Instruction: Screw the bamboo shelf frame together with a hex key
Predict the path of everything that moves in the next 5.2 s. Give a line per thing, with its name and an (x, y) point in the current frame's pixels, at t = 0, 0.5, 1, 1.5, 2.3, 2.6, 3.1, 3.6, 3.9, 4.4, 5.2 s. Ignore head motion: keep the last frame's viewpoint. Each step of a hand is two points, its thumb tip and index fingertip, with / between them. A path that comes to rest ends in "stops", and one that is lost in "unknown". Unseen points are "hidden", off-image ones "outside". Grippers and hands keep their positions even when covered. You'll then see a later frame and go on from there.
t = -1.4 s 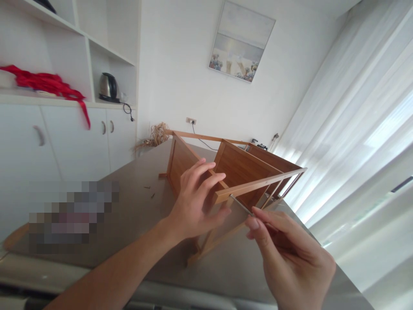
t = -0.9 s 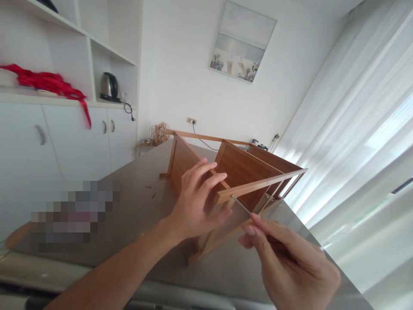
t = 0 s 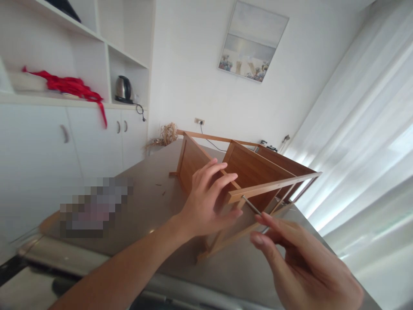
right hand: (259, 234)/(266, 220) (262, 225)/(269, 215) (269, 229)/(284, 209) (266, 223)/(274, 213) (262, 226)/(266, 219) (264, 233)/(265, 221) (267, 234)/(265, 222) (265, 220)/(269, 211) (268, 221)/(276, 208) (265, 223)/(277, 210) (277, 217)/(279, 214)

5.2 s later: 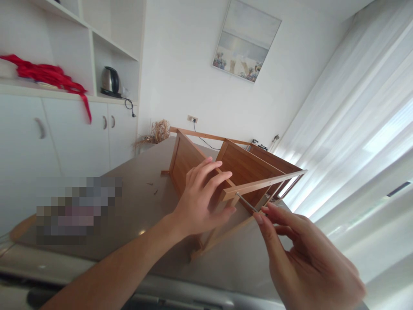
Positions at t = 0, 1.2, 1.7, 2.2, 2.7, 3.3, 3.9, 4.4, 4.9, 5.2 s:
bamboo shelf frame: (238, 174) (238, 174) (238, 174) (235, 174) (236, 177) (236, 177) (236, 177) (236, 177) (249, 184) (251, 187)
metal hex key: (250, 205) (250, 205) (249, 205) (255, 210) (266, 230) (248, 234) (250, 237) (248, 238) (246, 238) (250, 238)
small metal screw: (237, 194) (237, 193) (237, 193) (280, 228) stops
left hand: (231, 205)/(232, 176) (231, 205)/(231, 176) (233, 205)/(231, 176) (233, 206)/(230, 176) (195, 226)/(195, 211) (202, 251)/(193, 255) (205, 266)/(199, 271) (215, 297)/(219, 284) (276, 245)/(278, 205) (208, 241)/(210, 216)
right hand: (269, 213)/(271, 210) (262, 216)/(266, 219) (262, 218)/(261, 226) (269, 226)/(261, 236) (277, 237)/(260, 241) (260, 241)/(244, 243) (258, 244)/(244, 245) (256, 245)/(242, 247) (255, 245)/(243, 248) (259, 245)/(245, 246)

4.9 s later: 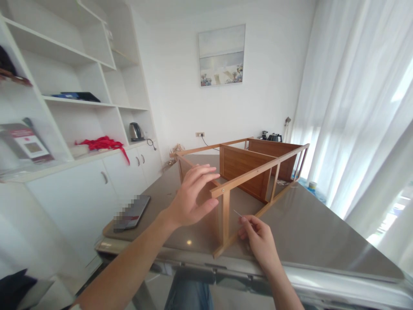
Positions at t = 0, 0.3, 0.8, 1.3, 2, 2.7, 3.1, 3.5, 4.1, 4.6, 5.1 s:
bamboo shelf frame: (243, 174) (242, 176) (242, 176) (242, 176) (242, 176) (244, 174) (244, 176) (241, 174) (244, 163) (243, 155) (248, 155)
metal hex key: (238, 214) (241, 214) (234, 223) hidden hidden (258, 240) (234, 219) (245, 218) (245, 216) (239, 204) (264, 196)
left hand: (218, 199)/(220, 177) (196, 214)/(192, 197) (172, 207)/(172, 204) (177, 200)/(175, 202) (233, 276)/(223, 272) (223, 260)/(220, 247) (227, 258)/(219, 246) (218, 248)/(212, 242) (214, 219)/(209, 215) (207, 201)/(206, 194) (209, 204)/(209, 196)
right hand: (242, 217)/(239, 224) (245, 216)/(241, 222) (242, 219)/(240, 218) (243, 219)/(240, 220) (235, 281)/(230, 280) (254, 250)/(252, 255) (229, 226)/(230, 232) (237, 228)/(236, 232) (237, 227)/(234, 230) (223, 213)/(220, 213) (247, 201)/(244, 200)

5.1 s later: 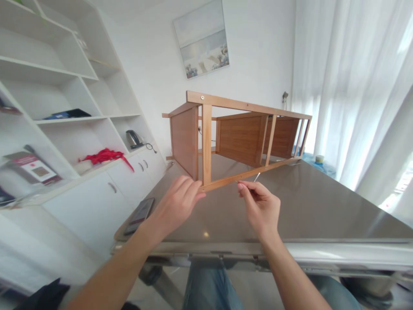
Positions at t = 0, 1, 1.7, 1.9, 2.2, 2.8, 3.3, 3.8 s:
bamboo shelf frame: (239, 139) (222, 138) (208, 142) (207, 143) (209, 143) (208, 147) stops
metal hex key: (257, 178) hidden hidden (232, 177) (181, 186) (170, 194) (168, 190) (181, 193)
small metal screw: hidden hidden hidden hidden (148, 213) (137, 218) (133, 219) (139, 220)
left hand: (202, 195)/(202, 188) (189, 192)/(188, 193) (161, 205)/(164, 201) (153, 208)/(156, 203) (154, 210)/(159, 203) (151, 216)/(158, 209) (153, 216)/(160, 210) (156, 217)/(161, 209)
right hand: (240, 186)/(238, 186) (266, 145)/(269, 149) (253, 159)/(258, 162) (232, 178)/(238, 177) (166, 208)/(166, 211) (158, 216)/(155, 221) (156, 211)/(156, 217) (173, 215)/(164, 203)

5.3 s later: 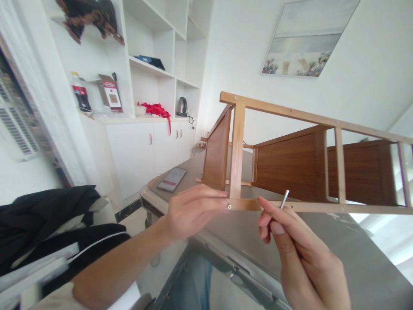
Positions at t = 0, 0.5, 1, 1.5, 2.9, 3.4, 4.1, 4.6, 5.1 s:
bamboo shelf frame: (289, 162) (288, 161) (287, 163) (287, 164) (281, 167) (283, 178) (273, 179) (276, 179) (282, 176)
metal hex key: (284, 201) (261, 218) (260, 226) (252, 222) hidden (263, 274) (267, 289) (266, 288) (274, 283)
small metal screw: (229, 207) (229, 207) (229, 207) (239, 215) hidden (246, 256) (246, 261) (248, 262) (254, 257)
left hand: (226, 211)/(231, 206) (224, 209)/(230, 206) (232, 219)/(240, 213) (234, 221)/(240, 215) (233, 238)/(240, 230) (241, 257)/(249, 252) (247, 262)/(244, 249) (243, 258)/(253, 247) (244, 251)/(253, 243)
right hand: (275, 231)/(261, 203) (272, 234)/(275, 205) (284, 242)/(272, 240) (277, 244)/(264, 237) unknown

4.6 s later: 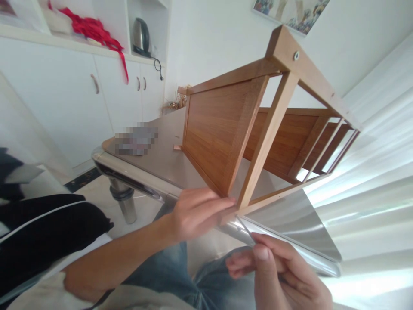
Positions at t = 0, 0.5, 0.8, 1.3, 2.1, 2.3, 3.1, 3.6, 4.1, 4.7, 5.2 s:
bamboo shelf frame: (268, 138) (275, 134) (281, 135) (292, 116) (296, 87) (293, 87) (306, 87) (310, 90) (307, 87) (301, 95) (296, 102)
metal hex key: (248, 232) (256, 227) (262, 231) (271, 183) (276, 64) (270, 57) (265, 89) (263, 107) (257, 116) (258, 135) (264, 157)
small metal screw: (237, 216) (241, 211) (242, 208) (261, 180) (256, 90) (251, 82) (245, 104) (241, 118) (240, 122) (243, 137) (252, 153)
left hand: (226, 211)/(237, 202) (227, 205)/(237, 198) (225, 202)/(236, 196) (246, 183)/(249, 171) (241, 111)/(239, 101) (237, 102)/(240, 81) (237, 119)/(235, 107) (238, 129)/(234, 121) (234, 134)/(231, 123) (238, 146)/(236, 136) (254, 162)/(252, 150)
right hand: (259, 240)/(254, 238) (253, 248)/(258, 229) (243, 248)/(259, 225) (278, 180)/(279, 197) (294, 45)/(263, 77) (284, 25)/(255, 69) (268, 83)/(247, 105) (260, 113)/(258, 93) (275, 110)/(261, 122) (270, 133)/(258, 131) (273, 174)/(270, 159)

